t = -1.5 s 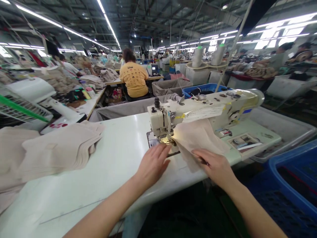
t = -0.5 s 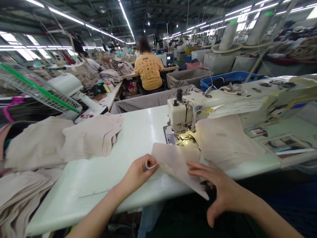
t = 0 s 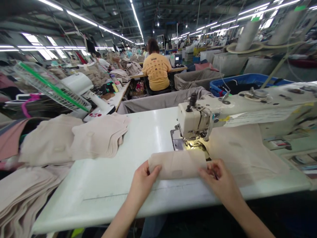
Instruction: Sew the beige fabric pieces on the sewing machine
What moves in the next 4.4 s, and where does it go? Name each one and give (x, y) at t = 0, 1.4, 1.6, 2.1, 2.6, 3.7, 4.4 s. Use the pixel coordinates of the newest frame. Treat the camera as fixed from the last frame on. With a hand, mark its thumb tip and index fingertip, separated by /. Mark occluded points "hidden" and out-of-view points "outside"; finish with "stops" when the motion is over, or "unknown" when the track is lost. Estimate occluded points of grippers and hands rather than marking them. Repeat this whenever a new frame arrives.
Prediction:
beige fabric piece: (177, 165) (181, 167) (181, 167) (181, 167) (179, 165) (178, 165) (178, 155)
small dark thread snips: (213, 172) (213, 173) (213, 173) (212, 172) (213, 168) (207, 164) (196, 167)
left hand: (160, 166)/(159, 167) (156, 165)/(160, 166) (156, 164)/(160, 166) (156, 163)/(160, 165) (158, 160)/(160, 163) (158, 161)/(160, 163) (172, 147)/(167, 141)
right hand: (199, 168)/(208, 170) (200, 168)/(202, 168) (200, 168)/(202, 168) (200, 168)/(202, 167) (201, 164)/(200, 166) (201, 161)/(197, 161) (193, 166)/(193, 165)

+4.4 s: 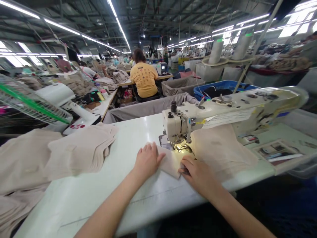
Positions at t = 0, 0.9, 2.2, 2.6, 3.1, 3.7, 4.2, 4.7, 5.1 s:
beige fabric piece: (167, 161) (170, 149) (162, 135) (161, 134) (154, 165) (154, 153) (153, 147) (152, 147) (149, 159)
left hand: (161, 153)/(156, 147) (169, 144)/(171, 136) (172, 154)/(175, 153) (171, 154)/(174, 149) (178, 177)/(181, 168) (176, 162)/(177, 160) (173, 154)/(175, 149) (172, 155)/(175, 149) (169, 163)/(173, 155)
right hand: (182, 170)/(182, 168) (179, 169)/(177, 167) (180, 161)/(176, 157) (182, 165)/(177, 158) (185, 173)/(179, 166) (183, 161)/(177, 159) (181, 164)/(177, 158) (181, 164)/(177, 159) (189, 163)/(184, 159)

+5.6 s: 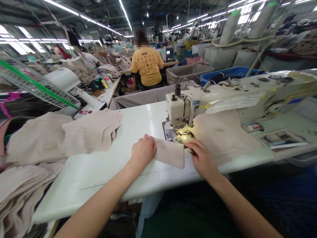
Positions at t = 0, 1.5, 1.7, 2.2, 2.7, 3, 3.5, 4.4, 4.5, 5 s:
beige fabric piece: (164, 152) (164, 150) (160, 150) (156, 144) (156, 143) (156, 144) (159, 142) (156, 128) stops
small dark thread snips: (192, 152) (187, 158) (186, 159) hidden hidden hidden hidden hidden hidden hidden
left hand: (154, 143)/(150, 143) (152, 145)/(148, 146) (166, 148)/(167, 145) (177, 145)/(177, 139) (178, 145)/(178, 137) (178, 144)/(179, 137) (178, 155)/(182, 149) (173, 140)/(178, 136) stops
right hand: (194, 152)/(184, 145) (187, 156)/(181, 149) (189, 158)/(180, 156) (187, 150)/(178, 147) (187, 149)/(178, 146) (187, 148)/(177, 145) (190, 153)/(179, 147) (185, 146)/(178, 141) stops

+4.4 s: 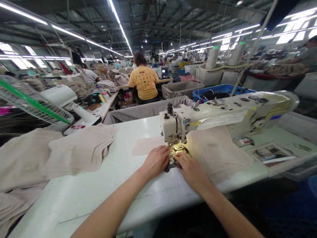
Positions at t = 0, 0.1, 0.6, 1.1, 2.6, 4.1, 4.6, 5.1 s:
beige fabric piece: (152, 145) (152, 145) (151, 144) (166, 182) (170, 163) hidden hidden hidden
beige fabric piece: (215, 149) (215, 149) (215, 149) (215, 149) (215, 149) (213, 150) (210, 157) (170, 174)
small dark thread snips: hidden hidden hidden (181, 169) (184, 166) (211, 161) (208, 187) (202, 201)
left hand: (169, 157)/(173, 153) (169, 157)/(173, 153) (169, 156)/(173, 152) (172, 171)/(174, 169) (169, 162)/(173, 156) (157, 150)/(158, 145) (177, 171)/(183, 156) (151, 187)/(159, 185)
right hand: (181, 163)/(174, 158) (181, 164)/(174, 159) (181, 164)/(174, 159) (182, 169)/(175, 164) (185, 167)/(181, 164) (208, 161)/(204, 159) (207, 179)/(201, 180) (196, 228)/(184, 187)

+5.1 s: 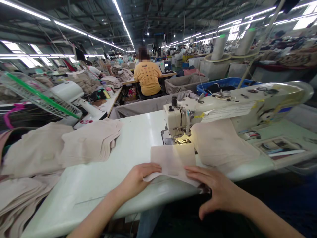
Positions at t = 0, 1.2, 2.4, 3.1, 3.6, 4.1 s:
beige fabric piece: (173, 164) (168, 159) stops
small dark thread snips: (204, 189) (198, 164) (199, 165) (198, 163) (198, 162) (194, 161)
left hand: (156, 176)/(164, 174) (148, 164)/(145, 161) (148, 162)/(153, 162) (148, 159)/(152, 161) stops
right hand: (198, 212)/(187, 176) (188, 162)/(190, 163) (189, 163)/(191, 163) (189, 160)/(188, 161) (189, 160)/(188, 160) (189, 158)/(187, 159)

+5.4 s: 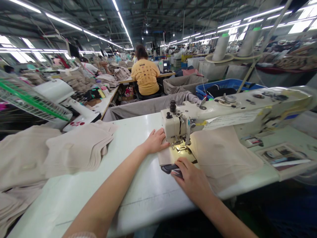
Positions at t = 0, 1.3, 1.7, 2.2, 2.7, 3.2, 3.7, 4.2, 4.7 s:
beige fabric piece: (167, 148) (163, 139) (160, 135) (160, 134) (158, 131) (153, 169) (153, 166) stops
left hand: (169, 144)/(171, 138) (173, 163)/(176, 162) (170, 155)/(175, 152) (169, 155)/(174, 149) (170, 155)/(173, 147) (170, 164)/(176, 160) (170, 162)/(175, 156) stops
right hand: (175, 172)/(175, 167) (178, 167)/(173, 160) (178, 165)/(174, 158) (180, 167)/(175, 161) (180, 167)/(175, 161) (181, 171)/(176, 165) stops

